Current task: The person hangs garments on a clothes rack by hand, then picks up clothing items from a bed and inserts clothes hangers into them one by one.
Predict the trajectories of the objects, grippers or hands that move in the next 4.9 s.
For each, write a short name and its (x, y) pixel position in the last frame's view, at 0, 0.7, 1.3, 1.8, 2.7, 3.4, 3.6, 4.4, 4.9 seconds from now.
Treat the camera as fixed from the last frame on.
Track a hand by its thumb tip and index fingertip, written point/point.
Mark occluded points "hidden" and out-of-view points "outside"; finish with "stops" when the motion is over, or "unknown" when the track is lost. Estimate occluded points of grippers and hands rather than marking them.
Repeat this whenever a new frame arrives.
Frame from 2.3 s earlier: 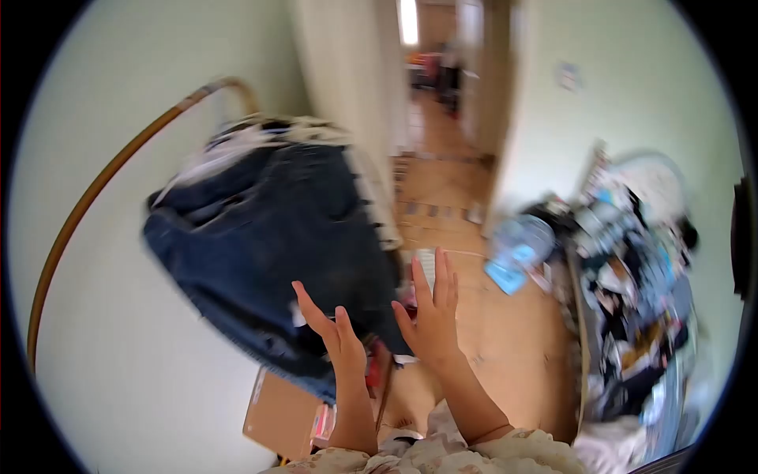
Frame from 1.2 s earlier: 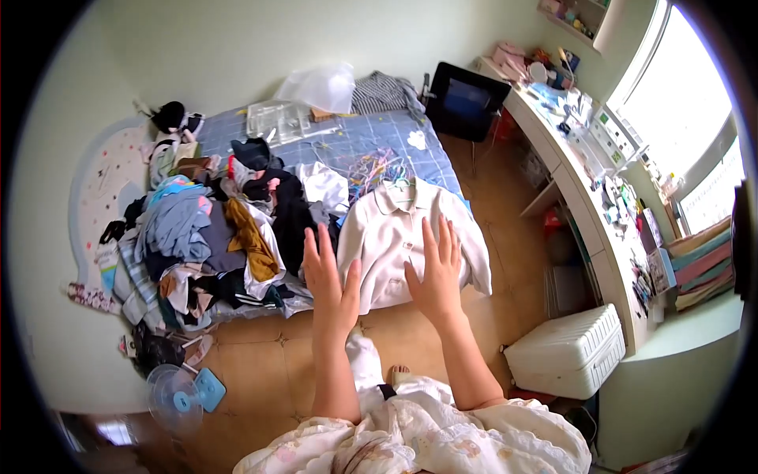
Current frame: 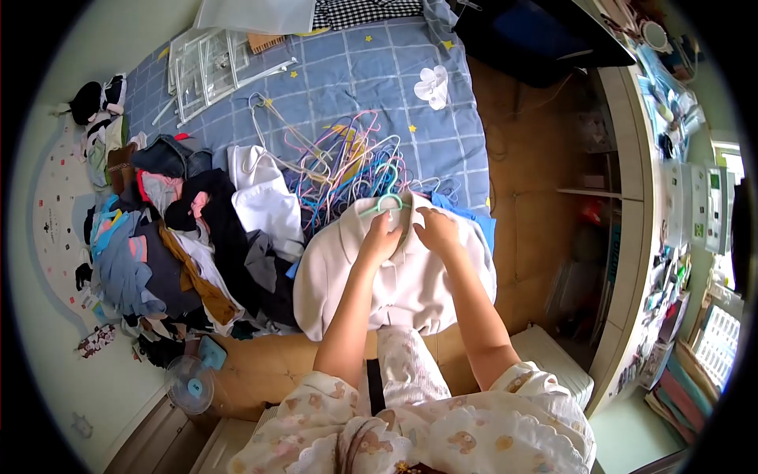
cream collared jacket on green hanger: (394, 268) (384, 261) (374, 300) (360, 290) (379, 311) (367, 356) (343, 380) outside outside
blue shirt on pink hanger: (474, 220) (474, 220) (474, 220) (474, 220) (403, 244) (412, 291) (404, 320) (334, 462) outside
gray sweatshirt on dark hanger: hidden (482, 235) (417, 259) (382, 250) (400, 269) (395, 338) (367, 378) outside outside
left hand: (401, 226)/(388, 210) (416, 213)/(410, 206) (420, 279)/(419, 261) (404, 301)/(406, 287) (411, 291)/(414, 282) (403, 360)/(411, 343) (404, 408)/(410, 379) outside outside
right hand: (417, 226)/(420, 210) (419, 184)/(417, 182) (430, 282)/(428, 276) (405, 171)/(411, 162) (428, 268)/(423, 263) (433, 337)/(433, 316) (427, 375)/(429, 358) outside outside

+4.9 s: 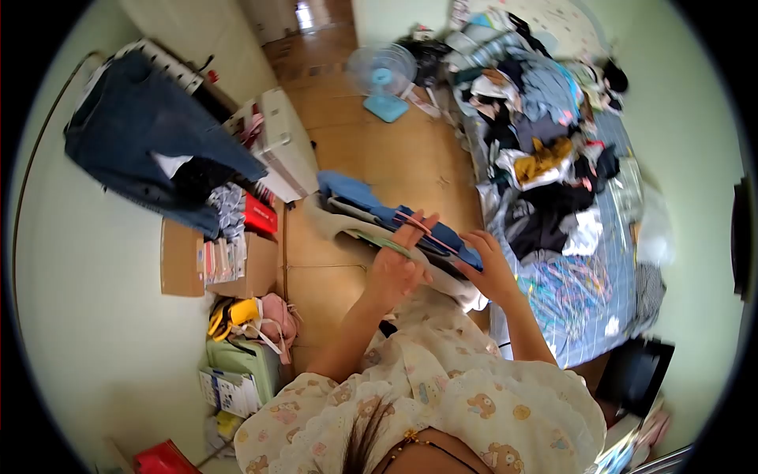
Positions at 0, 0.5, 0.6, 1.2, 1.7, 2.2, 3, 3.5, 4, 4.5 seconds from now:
cream collared jacket on green hanger: (385, 249) (237, 195) (217, 196) (125, 199) (108, 179) (99, 162) (101, 166) (104, 168) (104, 174) (106, 182)
blue shirt on pink hanger: (397, 217) (215, 145) (186, 144) (91, 160) (75, 149) (86, 124) (94, 124) (68, 107) stops
gray sweatshirt on dark hanger: (391, 231) (239, 142) (209, 139) (104, 143) (90, 138) (90, 114) (90, 121) (97, 135) stops
left hand: (412, 263)/(419, 214) (209, 169)/(204, 141) (172, 169)/(169, 146) (67, 183)/(68, 171) (54, 180)/(55, 173) (56, 153)/(58, 148) (65, 155)/(67, 147) (65, 153)/(67, 148) (66, 158)/(67, 150) (70, 164)/(72, 157)
right hand: (462, 264)/(466, 236) (334, 144)/(323, 126) (297, 131)/(282, 118) (151, 135)/(153, 139) (121, 132)/(123, 131) (114, 93)/(116, 91) (113, 70)/(115, 66) (117, 133)/(116, 132) (112, 113)/(113, 109) (98, 89)/(102, 84)

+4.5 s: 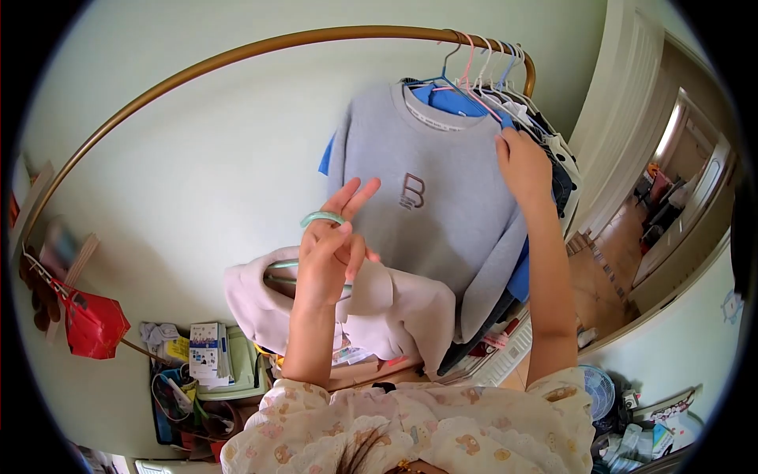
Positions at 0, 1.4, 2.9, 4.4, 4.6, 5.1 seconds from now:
cream collared jacket on green hanger: (353, 308) (404, 232) (434, 214) hidden hidden hidden
gray sweatshirt on dark hanger: (424, 201) (494, 143) (494, 143) hidden hidden hidden
left hand: (346, 221)/(363, 188) (335, 231)/(323, 168) (402, 291)/(423, 258) unknown
right hand: (498, 140)/(508, 143) (503, 190)/(517, 184) (529, 331)/(549, 319) unknown

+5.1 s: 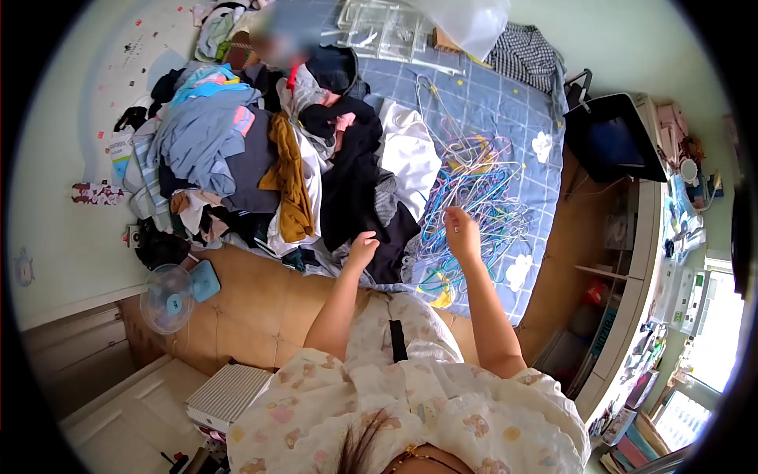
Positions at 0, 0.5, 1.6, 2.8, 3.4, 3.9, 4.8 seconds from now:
black top with checked collar and sleeves: (388, 235) (387, 232) (382, 286) (351, 327) (473, 337) (549, 278) outside
left hand: (376, 241)/(373, 234) (408, 275)/(400, 258) (366, 260)/(351, 227) (339, 274)/(393, 218) (367, 212)/(352, 135) (379, 35)/(386, 4) unknown
right hand: (448, 217)/(447, 211) (408, 238)/(414, 235) (460, 204)/(478, 163) (373, 310)/(384, 254) (727, 215)/(713, 166) unknown

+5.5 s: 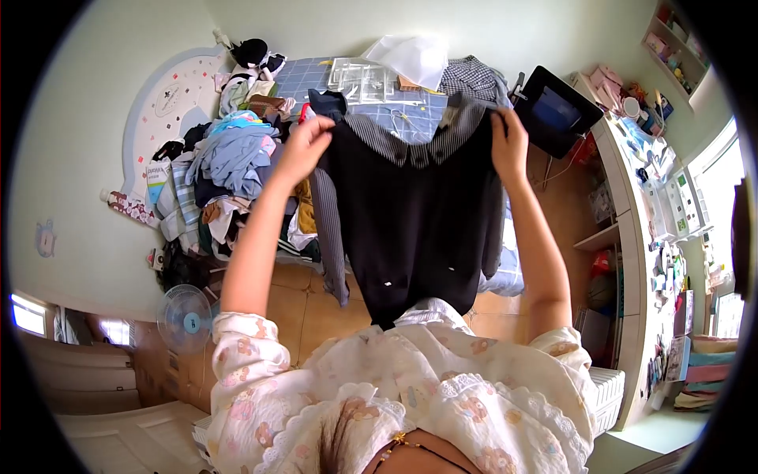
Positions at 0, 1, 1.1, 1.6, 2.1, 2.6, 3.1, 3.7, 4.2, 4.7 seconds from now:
black top with checked collar and sleeves: (411, 213) (423, 179) (425, 177) (414, 169) (409, 184) (425, 172) (427, 186) (426, 179) (415, 203) (422, 189)
white clothes hanger: hidden hidden hidden hidden (478, 184) (481, 111) (441, 133) (435, 159) (446, 161) (428, 160)
left hand: (329, 137)/(333, 127) (382, 158)/(378, 156) (392, 161)/(383, 158) (372, 174)/(373, 164) (360, 177)/(357, 174) (406, 156)/(404, 142) (404, 154)/(399, 150) (393, 156)/(389, 145) (356, 163)/(356, 165) (390, 149)/(385, 152)
right hand: (494, 115)/(494, 112) (452, 161)/(452, 164) (453, 162)/(453, 164) (464, 160)/(461, 158) (481, 186)/(482, 190) (454, 132)/(453, 136) (434, 133)/(428, 136) (473, 153)/(474, 155) (491, 145)/(493, 147) (458, 160)/(463, 162)

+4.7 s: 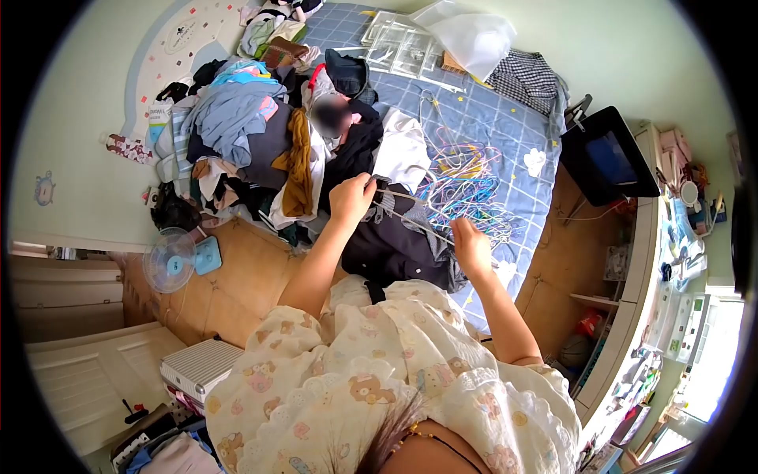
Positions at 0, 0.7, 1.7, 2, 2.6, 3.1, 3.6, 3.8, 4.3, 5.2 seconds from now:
black top with checked collar and sleeves: (397, 243) (398, 256) (350, 286) (330, 322) (269, 399) (275, 396) (304, 384) (320, 401) (393, 450) (508, 209)
white clothes hanger: (415, 213) (413, 232) (331, 228) (302, 257) (229, 353) (232, 340) (281, 330) (325, 364) outside (544, 158)
left hand: (375, 182)/(368, 183) (357, 228)/(349, 221) (288, 232)/(279, 227) (259, 256)/(253, 248) (202, 310)/(198, 302) (197, 326)/(190, 315) (209, 304)/(200, 297) (239, 334)/(228, 330) (321, 427)/(317, 427) (478, 152)/(483, 146)
right hand: (452, 226)/(458, 229) (423, 220)/(417, 230) (438, 265)/(443, 258) (429, 305)/(438, 304) (304, 413)/(263, 423) (333, 387)/(336, 373) (420, 384)/(428, 378) (440, 401)/(442, 404) outside/(542, 473) (573, 191)/(573, 189)

